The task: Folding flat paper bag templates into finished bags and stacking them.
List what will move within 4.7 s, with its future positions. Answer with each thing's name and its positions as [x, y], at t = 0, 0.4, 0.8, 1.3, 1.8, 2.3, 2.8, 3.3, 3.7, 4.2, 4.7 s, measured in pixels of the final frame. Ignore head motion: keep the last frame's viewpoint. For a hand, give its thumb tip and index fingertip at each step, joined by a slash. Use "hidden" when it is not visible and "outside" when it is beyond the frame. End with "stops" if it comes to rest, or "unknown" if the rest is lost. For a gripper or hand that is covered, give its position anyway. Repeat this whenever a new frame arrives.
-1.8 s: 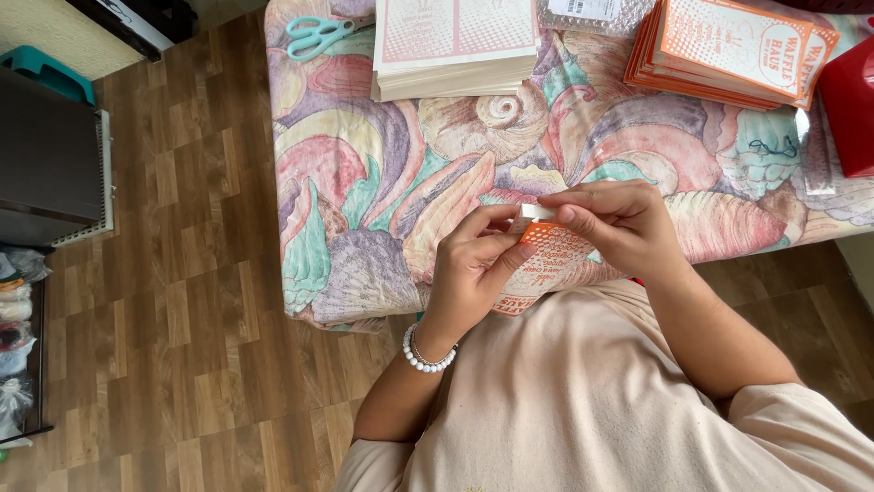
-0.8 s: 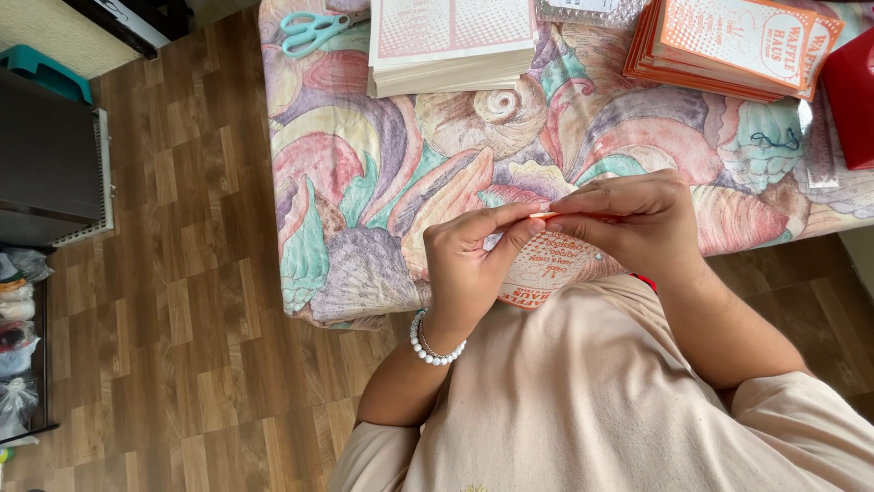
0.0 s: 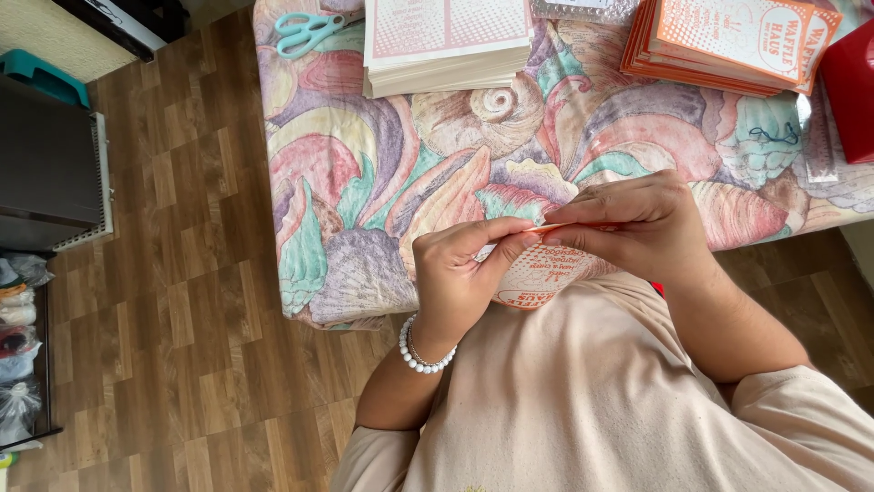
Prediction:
folded orange and white paper bag: [541, 267] [547, 251] [536, 262] [504, 257] [539, 244] [552, 244] [537, 219] [579, 220] [555, 176] [578, 197] [555, 165]
left hand: [531, 230]/[528, 224] [497, 222]/[489, 220] [485, 230]/[478, 222] [482, 214]/[479, 213] [490, 214]/[486, 208] [477, 222]/[471, 219] [488, 215]/[486, 208] [515, 221]/[479, 175] [546, 261]/[556, 238] [528, 208]/[529, 204] [490, 187]/[485, 184]
right hand: [546, 238]/[551, 221] [578, 236]/[589, 170] [585, 230]/[584, 192] [584, 233]/[574, 211] [604, 242]/[618, 165] [592, 206]/[612, 177] [587, 192]/[601, 171] [624, 169]/[664, 83] [652, 161]/[648, 175] [628, 140]/[634, 149] [522, 158]/[548, 98]

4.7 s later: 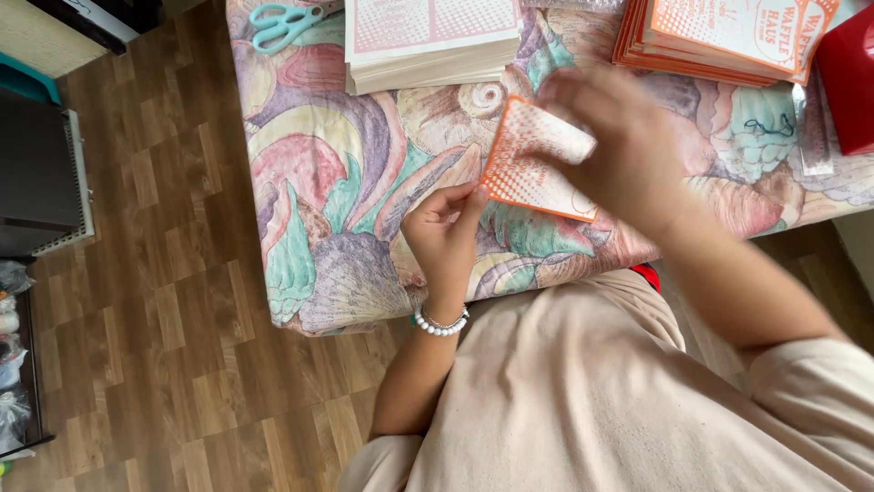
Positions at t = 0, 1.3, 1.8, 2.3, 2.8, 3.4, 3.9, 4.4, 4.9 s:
folded orange and white paper bag: [549, 164] [531, 157] [531, 159] [526, 158] [531, 162] [530, 159] [526, 161] [526, 162] [535, 160]
left hand: [482, 188]/[477, 184] [491, 221]/[485, 182] [491, 227]/[483, 180] [489, 232]/[481, 183] [488, 227]/[482, 181] [490, 230]/[483, 182] [491, 224]/[486, 178] [491, 225]/[485, 178] [510, 186]/[495, 133]
right hand: [515, 158]/[541, 95] [507, 221]/[501, 217] [545, 199]/[537, 204] [501, 187]/[486, 160] [554, 137]/[550, 109] [548, 184]/[536, 194] [571, 172]/[565, 167] [541, 140]/[529, 121] [571, 115]/[565, 104]

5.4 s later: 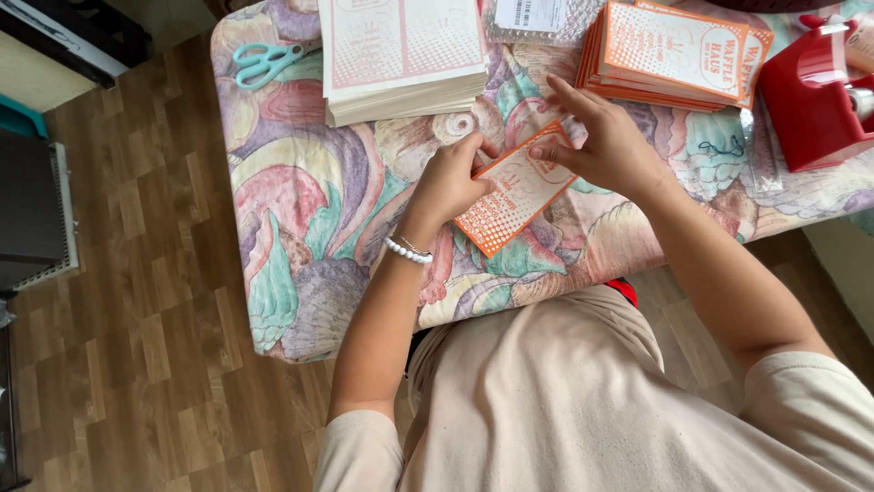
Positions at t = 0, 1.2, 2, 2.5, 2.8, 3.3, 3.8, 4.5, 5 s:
folded orange and white paper bag: [516, 187] [704, 27] stops
flat printed paper bag template: [403, 30] [352, 6] outside outside outside outside [339, 38] [420, 179] [410, 184]
left hand: [490, 187]/[492, 162] [297, 112]/[292, 90] [353, 59]/[366, 44] [362, 64]/[373, 74] [371, 68]/[372, 65] [385, 65]/[370, 40] [397, 126]/[361, 100] [396, 190]/[387, 190] [376, 181]/[361, 163]
right hand: [541, 153]/[549, 76] [411, 65]/[402, 66] [420, 44]/[404, 29] [424, 33]/[413, 34] [416, 69]/[412, 61] [422, 55]/[425, 55] [414, 132]/[424, 128] [484, 154]/[502, 132] [488, 159]/[519, 107]

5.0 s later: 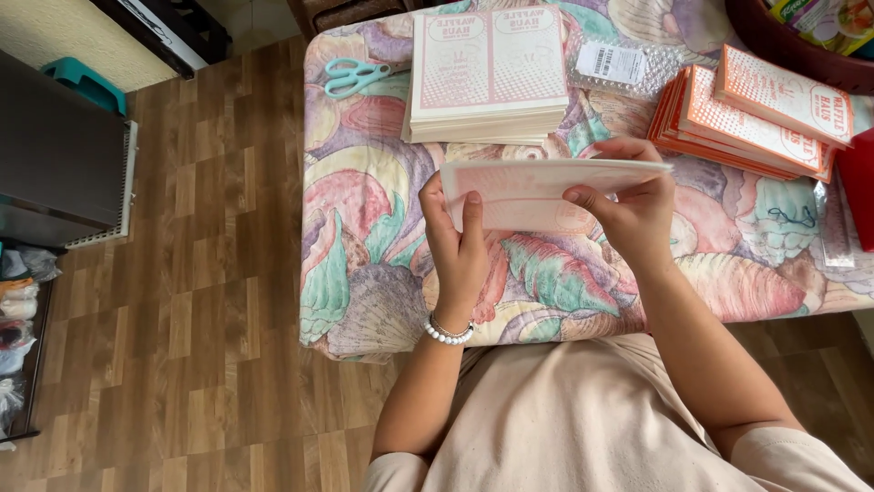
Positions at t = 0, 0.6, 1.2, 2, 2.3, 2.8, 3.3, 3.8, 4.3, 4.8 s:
flat printed paper bag template: [544, 194] [537, 193] [513, 201] [535, 196] [529, 196] [523, 195] [527, 207] [529, 211] [526, 212] [550, 272]
left hand: [466, 192]/[452, 174] [458, 196]/[465, 185] [480, 178]/[505, 171] [455, 204]/[458, 196] [459, 202]/[449, 184] [449, 211]/[452, 204] [448, 214]/[454, 210] [452, 223]/[458, 218] [450, 223]/[457, 240] [458, 232]/[459, 212]
right hand: [570, 188]/[607, 144] [563, 184]/[589, 157] [563, 223]/[639, 68] [600, 181]/[610, 164] [606, 182]/[613, 168] [606, 185]/[613, 172] [607, 182]/[617, 183] [615, 193]/[623, 191] [536, 167]/[535, 158] [534, 195]/[535, 194]

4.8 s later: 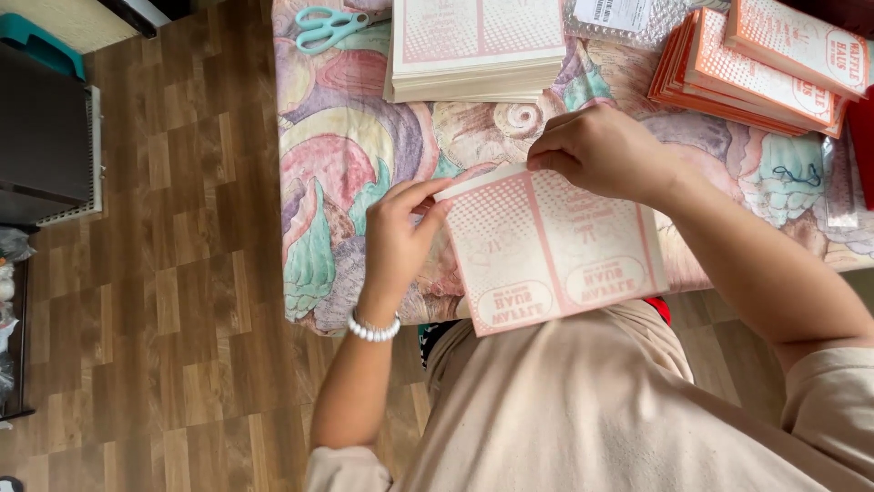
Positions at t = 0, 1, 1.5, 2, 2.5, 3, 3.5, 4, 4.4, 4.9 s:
left hand: [447, 201]/[448, 179] [466, 190]/[481, 184] [470, 195]/[489, 189] [471, 195]/[492, 185] [462, 199]/[480, 190] [488, 215]/[504, 174] [498, 226]/[510, 174] [501, 214]/[529, 166] [538, 187]/[539, 184] [539, 193]/[549, 155]
right hand: [529, 160]/[530, 158] [567, 167]/[572, 171] [549, 170]/[566, 171] [558, 176]/[545, 169] [557, 179]/[518, 173] [555, 181]/[520, 171] [558, 173]/[570, 173] [584, 165]/[580, 165] [581, 157]/[576, 154] [579, 154]/[582, 148]

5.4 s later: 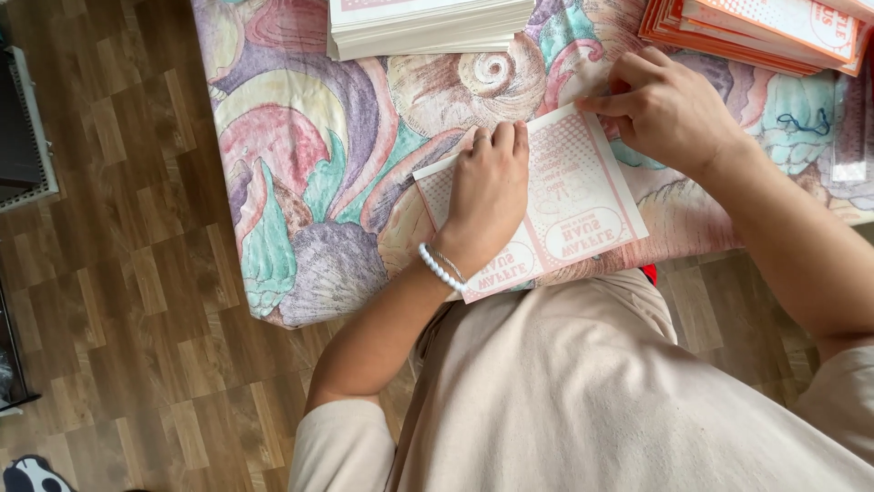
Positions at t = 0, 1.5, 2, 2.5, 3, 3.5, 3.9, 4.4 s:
flat printed paper bag template: [529, 205] [521, 164] [510, 202] [501, 187] [514, 187] stops
left hand: [512, 161]/[518, 123] [410, 165]/[429, 202] [428, 189]/[435, 226] [404, 140]/[405, 131] [405, 140]/[409, 118] [419, 143]/[427, 138] [423, 138]/[422, 148] [414, 140]/[424, 136]
right hand: [610, 106]/[578, 106] [536, 139]/[578, 87] [419, 148]/[369, 30] [412, 147]/[372, 89] [503, 83]/[493, 95] [530, 92]/[512, 94] [530, 100]/[483, 101] [523, 107]/[458, 109]

